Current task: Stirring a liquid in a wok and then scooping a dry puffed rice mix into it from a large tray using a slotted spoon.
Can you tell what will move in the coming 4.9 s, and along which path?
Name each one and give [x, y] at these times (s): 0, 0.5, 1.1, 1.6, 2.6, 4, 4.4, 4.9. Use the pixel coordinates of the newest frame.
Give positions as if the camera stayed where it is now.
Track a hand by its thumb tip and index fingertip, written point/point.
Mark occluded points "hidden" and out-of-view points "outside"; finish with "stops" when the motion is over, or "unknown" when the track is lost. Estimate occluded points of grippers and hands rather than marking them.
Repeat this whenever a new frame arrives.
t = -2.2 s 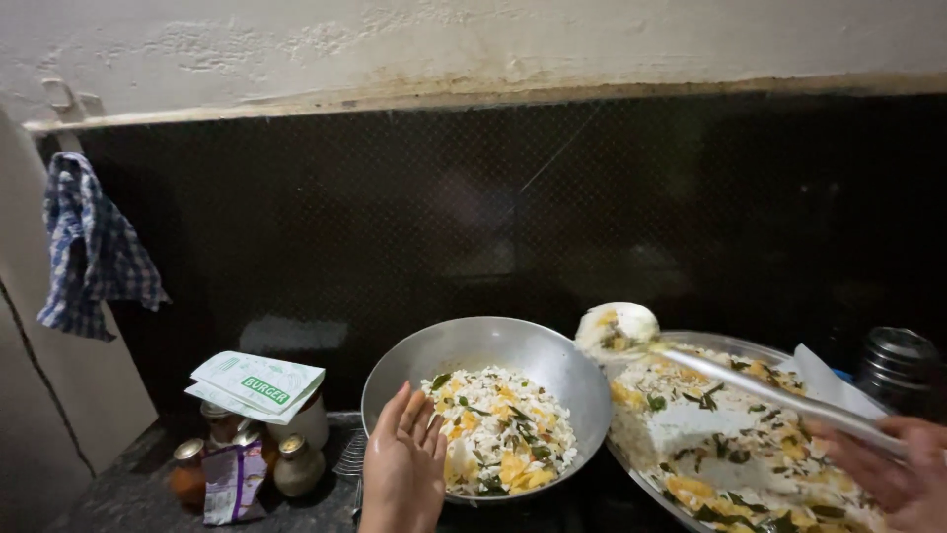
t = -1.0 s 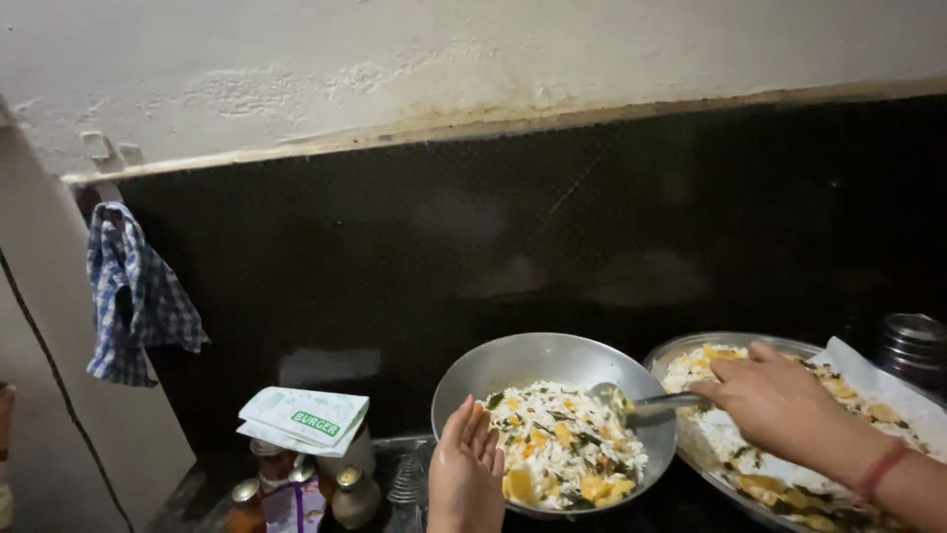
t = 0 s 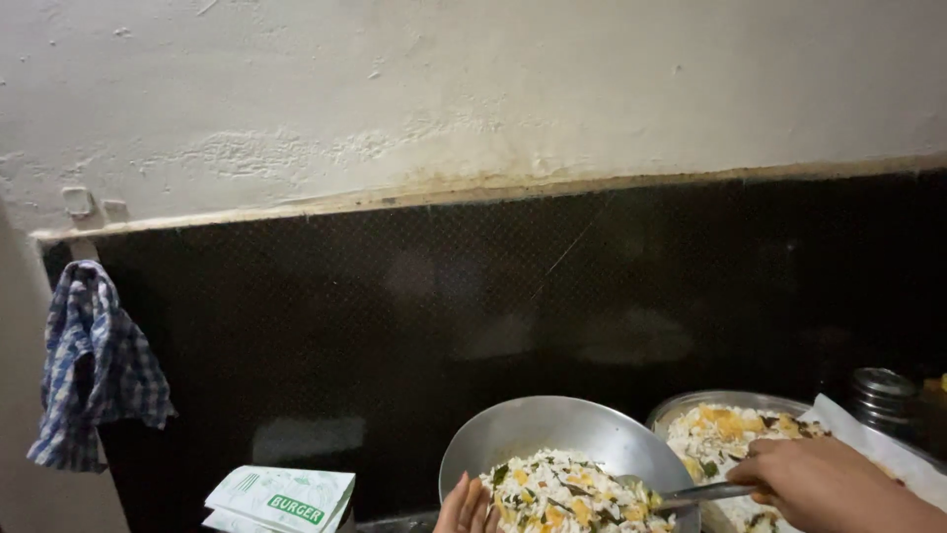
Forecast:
metal slotted spoon: [685, 496] [686, 498] [672, 448] [637, 464] [695, 469] [688, 442] [691, 509] [588, 497]
left hand: [462, 474]/[473, 491] [455, 473]/[468, 491] [451, 475]/[469, 483] [446, 479]/[468, 486] [446, 477]/[468, 485] [440, 478]/[460, 487] stops
right hand: [757, 504]/[743, 490] [755, 505]/[742, 498] [774, 472]/[743, 452] [728, 473]/[692, 460] [792, 465]/[757, 456] [754, 463]/[766, 450] [759, 492]/[755, 491] [656, 493]/[657, 509]

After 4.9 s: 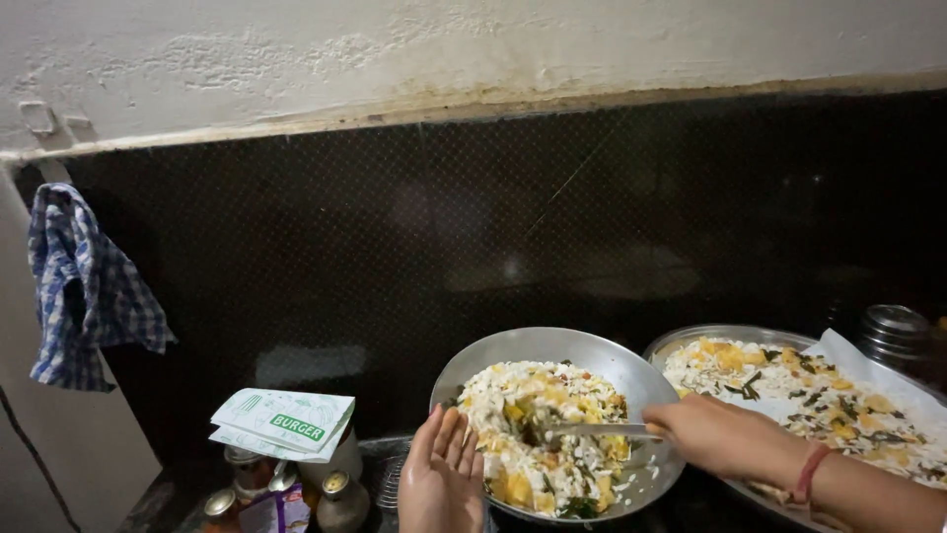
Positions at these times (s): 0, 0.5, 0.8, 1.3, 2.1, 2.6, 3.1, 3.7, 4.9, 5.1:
metal slotted spoon: [584, 429] [626, 379] [647, 414] [671, 454] [622, 363] [665, 397] [652, 410] [597, 395] [624, 452] [600, 431]
left hand: [431, 408]/[454, 418] [423, 412]/[448, 417] [420, 414]/[443, 419] [400, 425]/[413, 421] [395, 431]/[409, 432] [401, 431]/[425, 438] [397, 433]/[418, 443] [400, 438]/[421, 444] [415, 436]/[443, 435] [414, 436]/[447, 435]
right hand: [654, 428]/[653, 442] [708, 404]/[702, 406] [727, 428]/[723, 418] [750, 443]/[744, 438] [695, 380]/[702, 396] [749, 406]/[737, 398] [692, 410]/[680, 400] [659, 392]/[676, 408] [705, 454]/[689, 450] [670, 433]/[656, 428]

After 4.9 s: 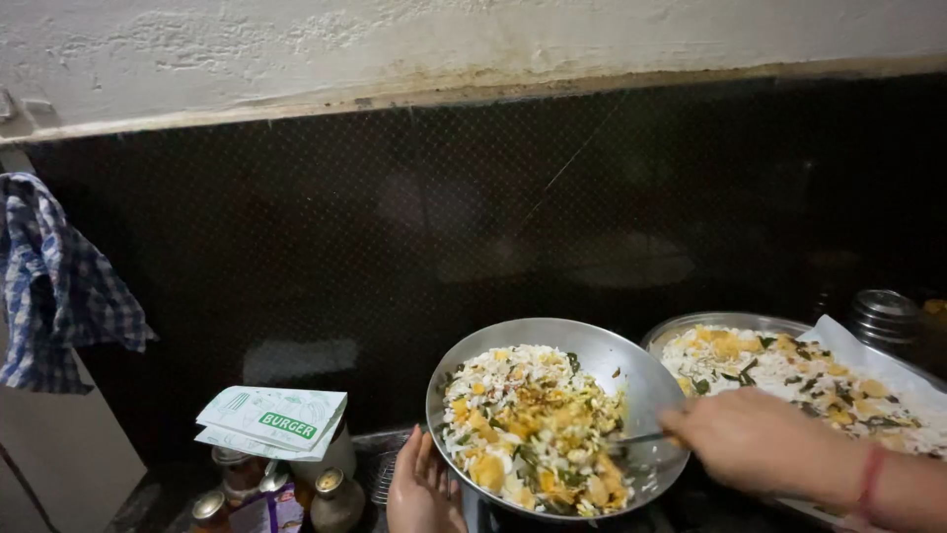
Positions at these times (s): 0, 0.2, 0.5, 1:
metal slotted spoon: [621, 441] [597, 420] [629, 383] [652, 420]
right hand: [703, 441]/[687, 438] [668, 421]/[654, 416] [705, 392]/[716, 411] [729, 421]/[719, 413]

